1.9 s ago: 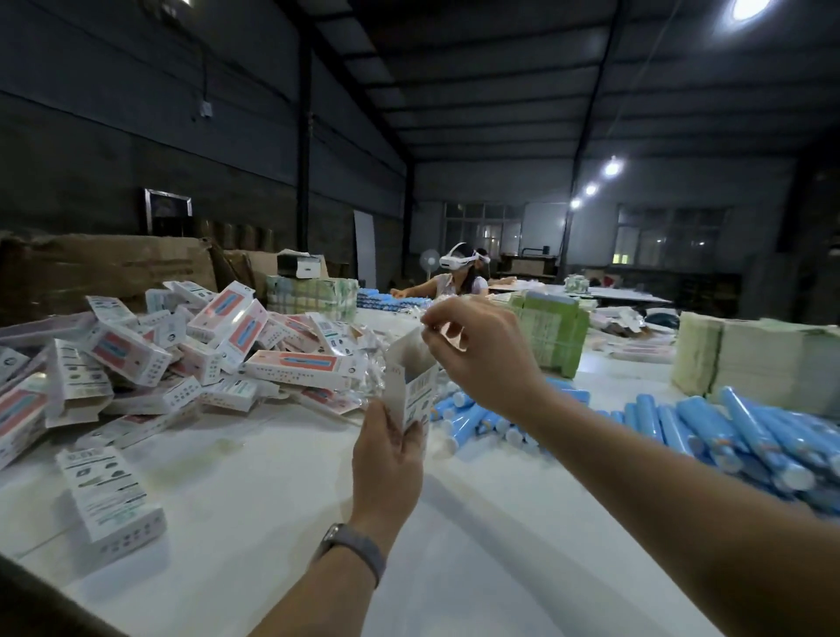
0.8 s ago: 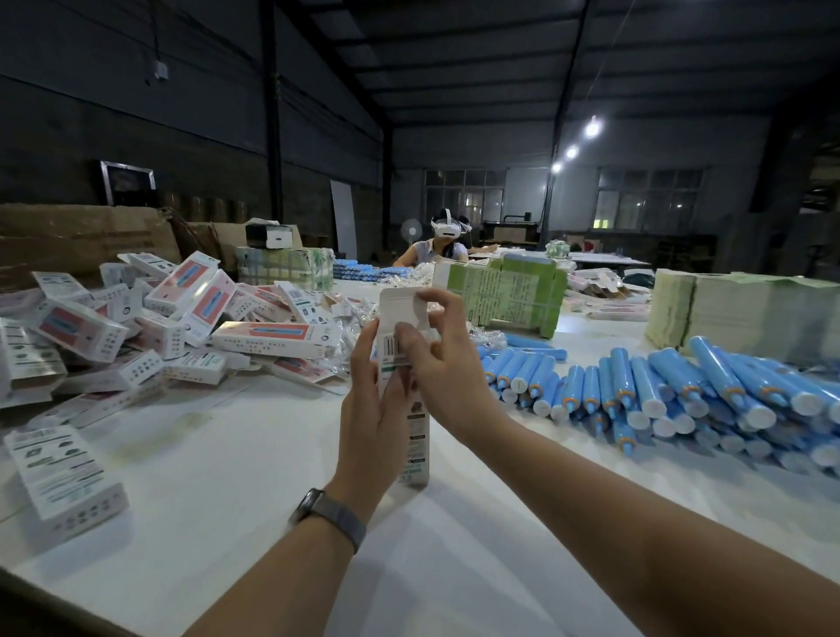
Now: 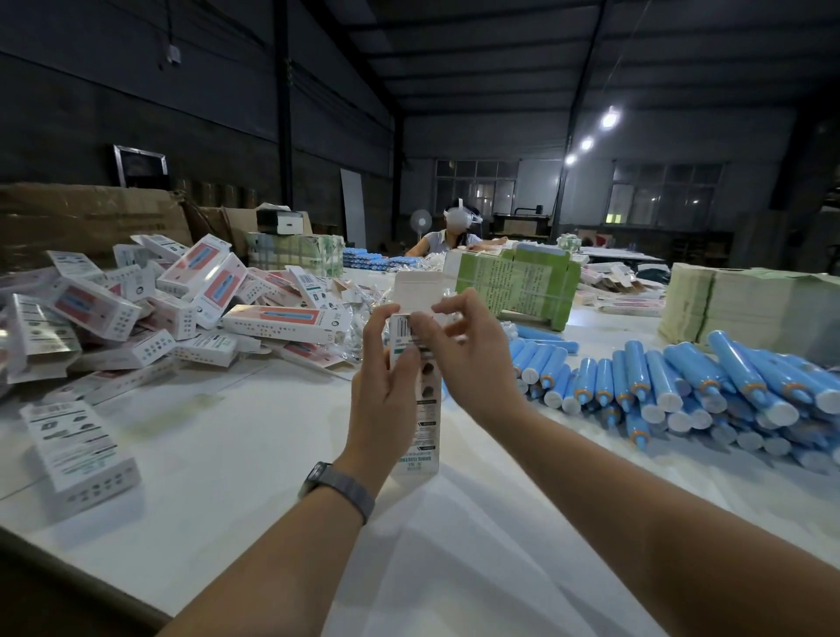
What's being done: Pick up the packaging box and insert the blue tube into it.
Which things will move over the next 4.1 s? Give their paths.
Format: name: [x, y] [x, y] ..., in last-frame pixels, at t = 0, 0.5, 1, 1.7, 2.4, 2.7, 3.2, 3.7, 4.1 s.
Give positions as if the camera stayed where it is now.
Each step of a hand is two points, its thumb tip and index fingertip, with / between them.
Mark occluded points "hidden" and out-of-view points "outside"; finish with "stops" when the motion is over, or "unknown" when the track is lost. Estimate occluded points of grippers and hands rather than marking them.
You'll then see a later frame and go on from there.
left hand: [412, 343]/[410, 303] [415, 338]/[397, 296] [414, 346]/[404, 298] [413, 348]/[403, 298] [413, 347]/[401, 298] [412, 346]/[398, 297] [414, 343]/[396, 292] [414, 346]/[404, 298] [415, 345]/[403, 297]
right hand: [413, 314]/[433, 316] [414, 327]/[423, 289] [396, 305]/[417, 327] [405, 319]/[399, 315] [407, 303]/[401, 310] [406, 304]/[398, 311] [426, 304]/[399, 314] [438, 305]/[439, 316] [437, 308]/[442, 322]

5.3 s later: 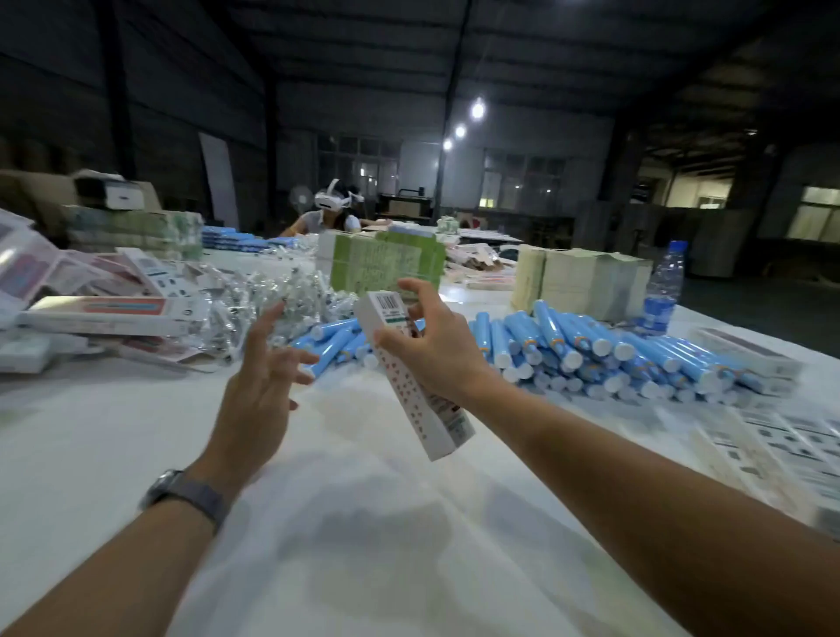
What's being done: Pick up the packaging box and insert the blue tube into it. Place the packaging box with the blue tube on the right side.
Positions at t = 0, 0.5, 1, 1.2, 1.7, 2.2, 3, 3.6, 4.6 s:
white packaging box: [413, 376] [786, 497] hidden hidden hidden hidden hidden hidden hidden
white packaging box: outside outside outside outside outside outside [327, 324] [324, 339] [318, 338]
blue tube: hidden hidden hidden hidden hidden hidden hidden [452, 344] [390, 244]
right hand: [374, 329]/[392, 279] [718, 426]/[745, 416] [546, 401]/[551, 392] [397, 406]/[406, 381] [333, 420]/[331, 402] [330, 422]/[328, 405] [343, 424]/[344, 377] [449, 363]/[438, 360] [436, 188]/[424, 203]

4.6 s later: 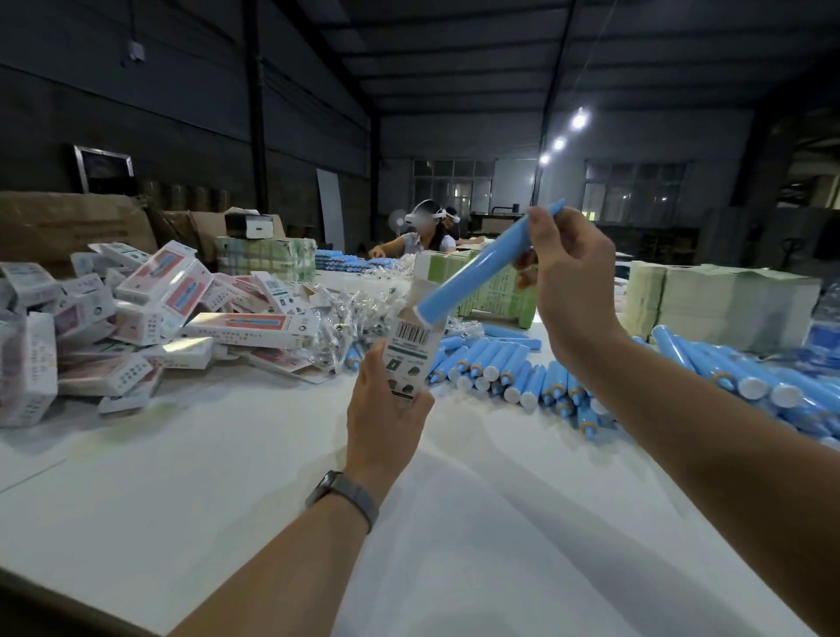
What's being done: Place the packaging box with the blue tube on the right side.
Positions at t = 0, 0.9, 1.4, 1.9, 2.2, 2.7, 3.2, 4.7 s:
white packaging box: [409, 361] [406, 356] [360, 344] [303, 332] [307, 333] [359, 336] [396, 349] [426, 367]
blue tube: [483, 267] [416, 296] hidden hidden hidden hidden hidden hidden
brush head in clear wrapper: hidden hidden hidden hidden hidden [417, 290] [453, 285] hidden
left hand: [422, 394]/[388, 346] [421, 385]/[389, 349] [379, 364]/[333, 339] [322, 368]/[282, 348] [324, 367]/[290, 345] [369, 367]/[349, 348] [402, 377]/[386, 355] [428, 385]/[417, 358]
right hand: [535, 207]/[522, 223] [416, 262]/[430, 256] [398, 309]/[396, 296] [322, 374]/[325, 360] [323, 367]/[330, 365] [403, 281]/[413, 287] [423, 282]/[445, 278] [429, 304]/[448, 308]

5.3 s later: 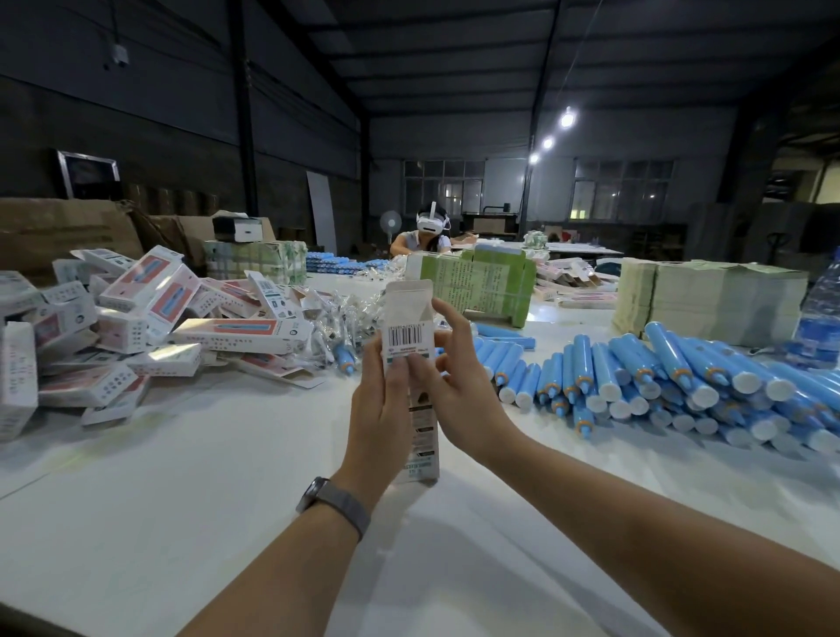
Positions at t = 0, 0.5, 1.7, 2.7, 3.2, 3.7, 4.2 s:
left hand: [401, 352]/[411, 327] [402, 345]/[407, 315] [402, 351]/[394, 313] [404, 360]/[396, 315] [405, 355]/[397, 308] [407, 355]/[394, 305] [410, 352]/[403, 310]
right hand: [410, 351]/[426, 295] [415, 354]/[423, 309] [396, 321]/[401, 331] [400, 333]/[389, 325] [400, 319]/[391, 321] [402, 317]/[390, 320] [417, 337]/[408, 303]

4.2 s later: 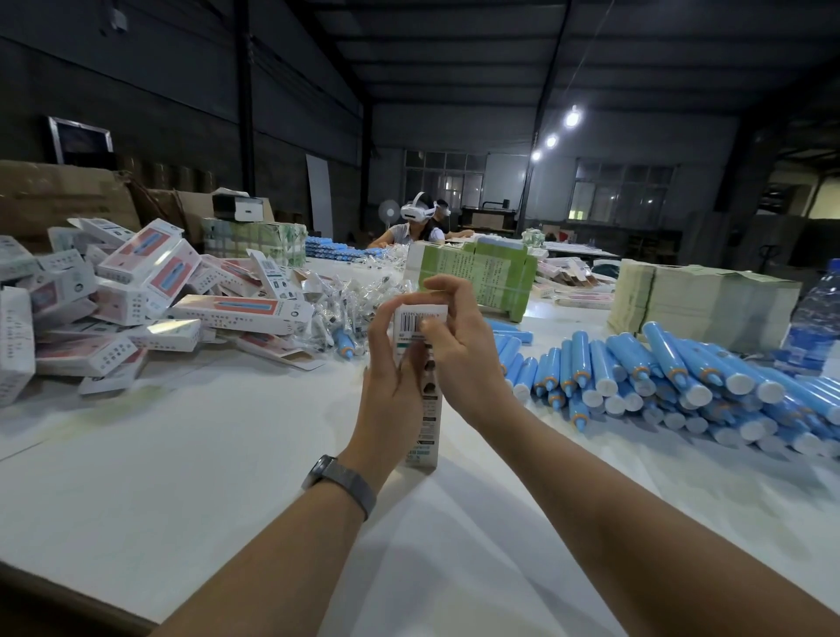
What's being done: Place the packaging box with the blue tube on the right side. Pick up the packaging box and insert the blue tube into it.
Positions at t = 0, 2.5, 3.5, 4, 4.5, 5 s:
white packaging box: [85, 355] hidden [65, 344] [177, 320] [477, 334] [435, 349]
left hand: [418, 336]/[415, 293] [429, 381]/[439, 379] [129, 376]/[138, 333] [171, 318]/[181, 294] [426, 392]/[408, 359] [421, 382]/[419, 364]
right hand: [426, 321]/[419, 287] [698, 422]/[699, 417] [402, 435]/[404, 410] [404, 434]/[407, 409] [410, 419]/[420, 386] [418, 416]/[426, 358]

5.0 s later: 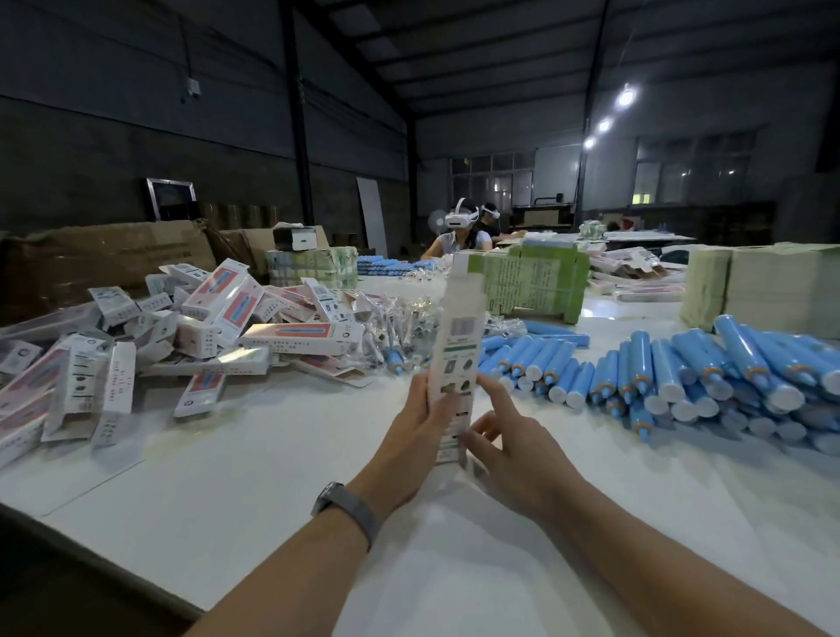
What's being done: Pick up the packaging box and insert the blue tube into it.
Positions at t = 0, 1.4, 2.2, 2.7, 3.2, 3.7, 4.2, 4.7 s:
white packaging box: [455, 368] [440, 373] [443, 377] [421, 364] [357, 346] [352, 345] [367, 344] [415, 342]
blue tube: hidden [500, 260] [431, 262] [412, 297] hidden hidden hidden hidden
brush head in clear wrapper: hidden hidden hidden hidden hidden hidden [407, 326] [450, 269]
left hand: [460, 397]/[459, 378] [444, 399]/[439, 387] [444, 395]/[439, 388] [424, 389]/[416, 381] [371, 368]/[359, 370] [370, 370]/[360, 371] [384, 369]/[374, 375] [424, 380]/[405, 385]
right hand: [462, 430]/[465, 372] [526, 189]/[526, 192] [420, 217]/[439, 185] [409, 257]/[409, 251] [421, 330]/[413, 324] [403, 365]/[414, 367] [404, 318]/[403, 312] [465, 228]/[467, 209]

